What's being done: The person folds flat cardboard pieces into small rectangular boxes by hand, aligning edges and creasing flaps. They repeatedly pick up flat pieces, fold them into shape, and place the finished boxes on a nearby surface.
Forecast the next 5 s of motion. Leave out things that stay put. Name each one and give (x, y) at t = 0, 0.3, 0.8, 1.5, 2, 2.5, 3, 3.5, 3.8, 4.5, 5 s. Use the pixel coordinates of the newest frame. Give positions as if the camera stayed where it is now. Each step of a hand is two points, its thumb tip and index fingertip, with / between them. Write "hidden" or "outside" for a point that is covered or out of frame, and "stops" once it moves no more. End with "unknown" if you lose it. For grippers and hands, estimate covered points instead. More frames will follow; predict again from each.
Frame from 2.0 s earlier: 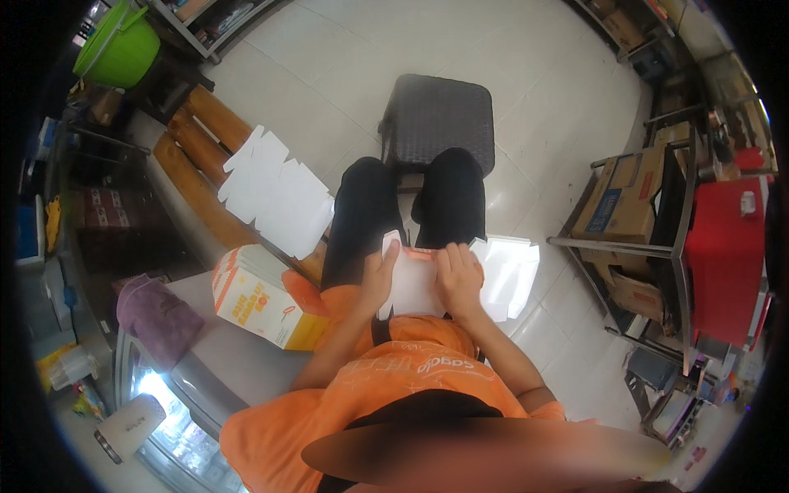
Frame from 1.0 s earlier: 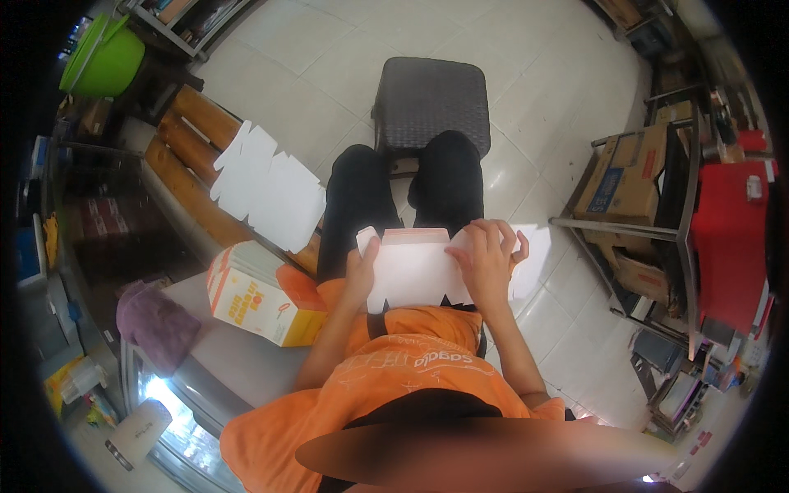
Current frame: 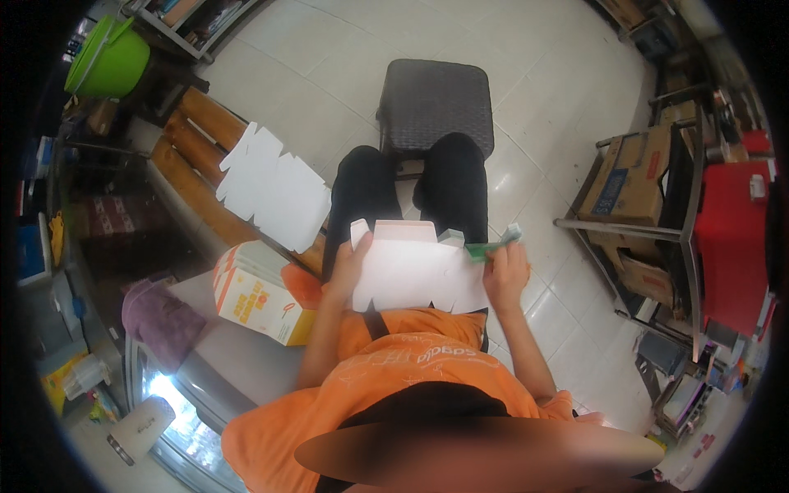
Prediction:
stack of flat white box blanks: (425, 269) (425, 264) (430, 267) (430, 266) (453, 226) (464, 201) (449, 204) (453, 202) (449, 210) (448, 212) (434, 212)
left hand: (368, 236)/(376, 242) (369, 227)/(367, 207) (368, 241)/(362, 237) (386, 239)/(378, 229) (402, 203)/(393, 182) (403, 199)/(388, 194) (387, 234)/(392, 215) (386, 218)/(362, 175) (390, 193)/(382, 167) (382, 194)/(380, 170) (373, 190)/(369, 171)
right hand: (492, 258)/(493, 255) (488, 253)/(491, 247) (493, 249)/(513, 232) (491, 260)/(511, 247) (445, 277)/(446, 258) (449, 237)/(451, 233) (443, 234)/(447, 231) (435, 236)/(440, 233) (437, 258)/(438, 242) (449, 254)/(452, 234) (478, 246)/(481, 240)

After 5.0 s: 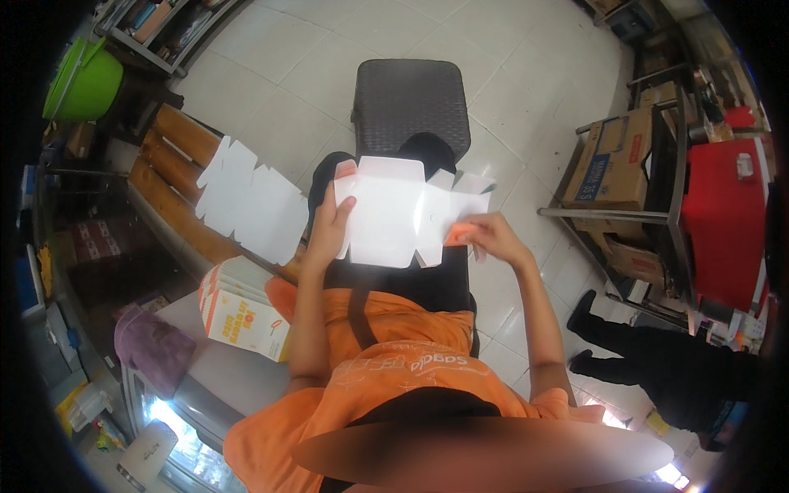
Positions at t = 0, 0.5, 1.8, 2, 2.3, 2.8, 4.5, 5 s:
stack of flat white box blanks: (413, 214) (393, 225) (378, 260) (378, 266) (381, 276) (409, 292) stops
printed white and orange cardboard food box: hidden hidden hidden hidden hidden (416, 251) (417, 258) (352, 194)
left hand: (349, 197)/(344, 178) (315, 217)/(314, 201) (352, 242)/(338, 218) (342, 238)/(335, 225) (349, 249)/(352, 234) (406, 248)/(399, 221) (376, 232)/(370, 229) (390, 231)/(398, 222)
right hand: (460, 245)/(463, 239) (479, 271)/(472, 242) (384, 230)/(378, 225) (387, 232)/(383, 228) (388, 235)/(383, 227) (424, 217)/(425, 212) (467, 226)/(461, 213) (498, 233)/(485, 188)

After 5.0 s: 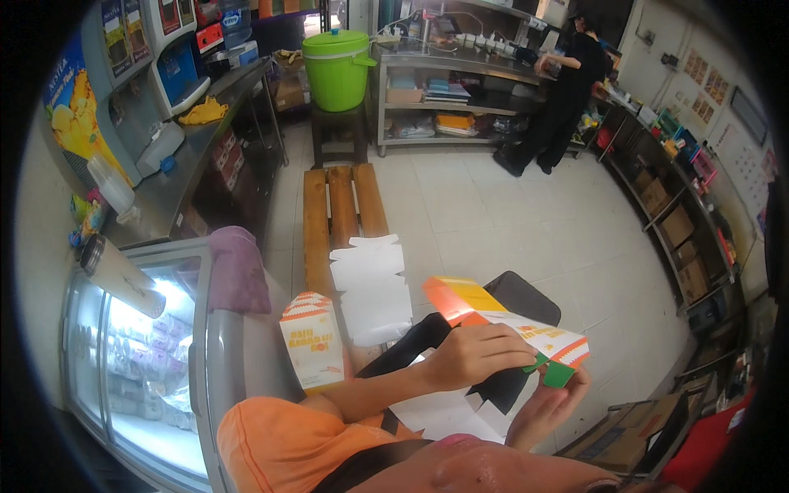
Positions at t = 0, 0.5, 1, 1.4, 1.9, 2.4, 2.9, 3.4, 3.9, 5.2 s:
printed white and orange cardboard food box: (512, 330) (566, 363) (538, 384) (535, 378) (518, 358) (470, 311) (433, 350) (429, 344) (432, 355) (565, 347)
left hand: (513, 359)/(524, 355) (520, 370)/(531, 359) (499, 369)/(500, 360) (492, 369)/(489, 358) (490, 347)/(501, 326) (432, 270)/(416, 256) (474, 360)/(470, 323) (469, 372)/(468, 338) (469, 373)/(470, 342) (493, 351)/(508, 345)
right hand: (563, 382)/(564, 364) (534, 371)/(546, 365) (502, 381)/(523, 370) (487, 376)/(508, 363) (485, 361)/(497, 358) (504, 367)/(519, 353) (511, 369)/(524, 355) (501, 373)/(506, 365) (501, 369)/(508, 363) (524, 368)/(535, 352)

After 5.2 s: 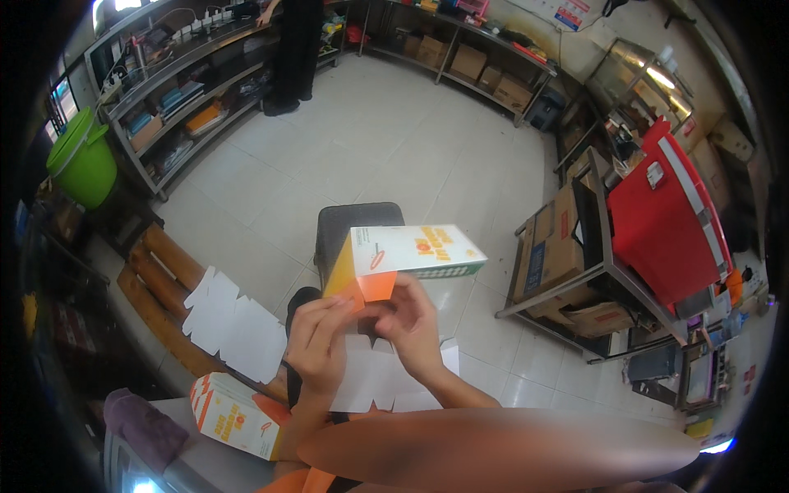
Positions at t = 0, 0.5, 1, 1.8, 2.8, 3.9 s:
printed white and orange cardboard food box: (397, 259) (423, 339) (425, 324) (323, 342) (400, 313) (398, 308)
left hand: (337, 316)/(341, 303) (342, 326)/(339, 321) (346, 334)/(337, 318) (288, 321)/(268, 316) (347, 324)/(342, 318) (345, 329)/(339, 327)
right hand: (371, 314)/(371, 287) (383, 323)/(380, 301) (388, 332)/(390, 305) (406, 276)/(389, 272) (367, 326)/(365, 310) (366, 328)/(362, 311)

